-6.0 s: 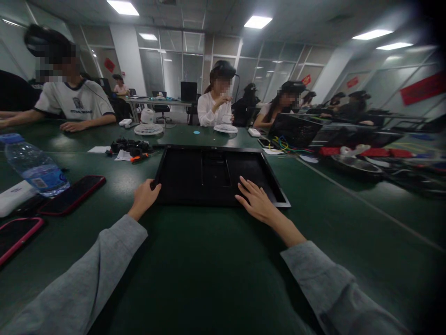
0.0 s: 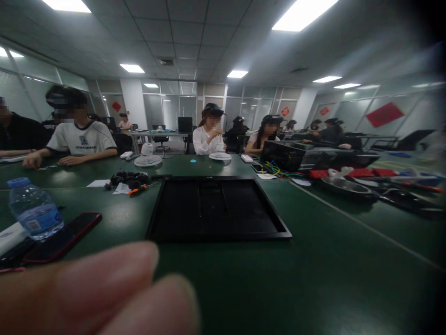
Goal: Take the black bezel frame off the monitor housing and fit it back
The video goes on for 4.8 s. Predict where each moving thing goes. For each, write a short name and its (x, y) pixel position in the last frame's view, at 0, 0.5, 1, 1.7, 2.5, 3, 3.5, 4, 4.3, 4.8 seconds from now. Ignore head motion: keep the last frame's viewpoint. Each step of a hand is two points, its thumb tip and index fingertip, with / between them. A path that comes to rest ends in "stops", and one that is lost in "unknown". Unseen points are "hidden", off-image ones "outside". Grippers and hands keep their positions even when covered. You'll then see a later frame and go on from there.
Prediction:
black rectangular bezel frame: (215, 207) (215, 207) (212, 207) (219, 206) (319, 198) (320, 197) (260, 198) (208, 199) (209, 208) (211, 212)
black plastic monitor housing: (215, 207) (215, 207) (212, 208) (219, 207) (319, 202) (319, 201) (312, 203) stops

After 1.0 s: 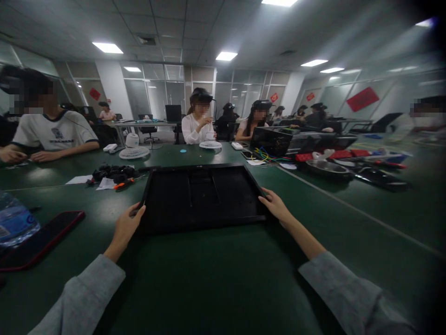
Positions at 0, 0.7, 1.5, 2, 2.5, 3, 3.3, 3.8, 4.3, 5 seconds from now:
black rectangular bezel frame: (202, 196) (209, 195) (302, 180) (303, 180) (248, 185) (197, 189) (199, 198) stops
black plastic monitor housing: (202, 197) (209, 196) (303, 184) (302, 183) (297, 185) stops
left hand: (143, 207)/(139, 204) (133, 207)/(131, 204) (136, 208)/(135, 205) (136, 209)/(136, 206) (131, 203)/(127, 198) (139, 206)/(139, 206) (139, 213)/(141, 207) (141, 216)/(141, 209) (143, 213)/(143, 206) (165, 228)/(160, 221)

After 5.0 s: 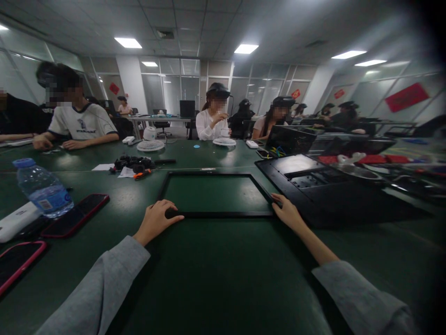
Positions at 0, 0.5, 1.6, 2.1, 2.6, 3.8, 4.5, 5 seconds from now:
black rectangular bezel frame: (215, 195) (214, 192) (214, 155) (213, 146) (214, 151) (223, 180) (223, 185) (220, 186)
black plastic monitor housing: (322, 188) (322, 188) hidden (317, 188) (252, 186) (223, 184) stops
left hand: (183, 217)/(177, 211) (181, 216)/(176, 210) (166, 196)/(163, 196) (162, 194)/(160, 194) (163, 195)/(160, 194) (186, 207)/(182, 200) (183, 202)/(182, 195) (165, 195)/(162, 189)

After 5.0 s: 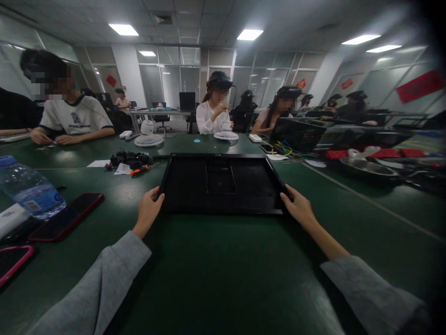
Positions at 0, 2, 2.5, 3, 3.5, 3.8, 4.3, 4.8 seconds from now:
black rectangular bezel frame: (222, 183) (294, 178) (341, 182) (331, 158) (234, 172) (221, 191) (215, 190) (218, 194)
black plastic monitor housing: (222, 184) (294, 182) (339, 186) (344, 188) stops
left hand: (163, 193)/(160, 187) (153, 192)/(148, 187) (153, 193)/(149, 188) (154, 192)/(150, 187) (156, 187)/(143, 181) (161, 194)/(158, 187) (158, 197)/(159, 188) (159, 199)/(160, 191)
right hand: (283, 193)/(283, 185) (326, 199)/(344, 183) (364, 217)/(423, 229) (333, 190)/(380, 173) (303, 183)/(321, 168) (283, 193)/(290, 183) (278, 201)/(273, 188) (279, 199)/(276, 192)

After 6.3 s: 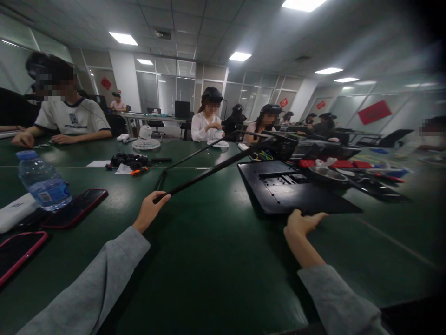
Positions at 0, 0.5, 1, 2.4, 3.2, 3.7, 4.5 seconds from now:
black rectangular bezel frame: (216, 162) (210, 154) (220, 168) (218, 181) (219, 182) (213, 183) (209, 184)
black plastic monitor housing: (291, 187) (222, 184) (220, 181) (220, 181) (220, 183) (215, 183) (210, 185)
left hand: (169, 195)/(167, 194) (165, 193)/(161, 191) (177, 195)/(172, 192) (187, 204)/(181, 200) (170, 190)/(167, 184) (162, 190)/(159, 188) (154, 187)/(148, 184)
right hand: (274, 201)/(285, 183) (257, 197)/(260, 185) (280, 177)/(274, 182) (270, 195)/(270, 189) (270, 196)/(270, 191) (263, 195)/(264, 190) (253, 193)/(256, 187)

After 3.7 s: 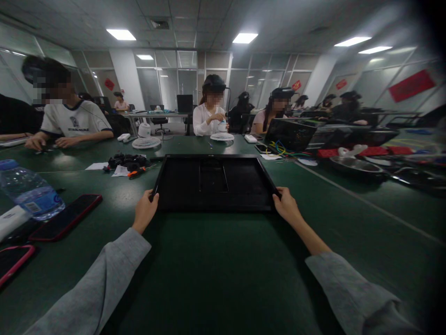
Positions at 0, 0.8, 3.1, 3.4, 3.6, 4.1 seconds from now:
black rectangular bezel frame: (214, 182) (210, 184) (246, 155) (220, 175) (214, 188) (214, 191)
black plastic monitor housing: (214, 183) (209, 185) (327, 184) stops
left hand: (157, 193)/(154, 191) (148, 190)/(142, 187) (157, 190)/(147, 182) (155, 189)/(149, 182) (156, 193)/(154, 186) (157, 198)/(159, 189)
right hand: (274, 195)/(274, 188) (260, 193)/(265, 185) (292, 184)/(314, 169) (282, 187)/(292, 176) (272, 195)/(275, 186) (272, 200)/(269, 189)

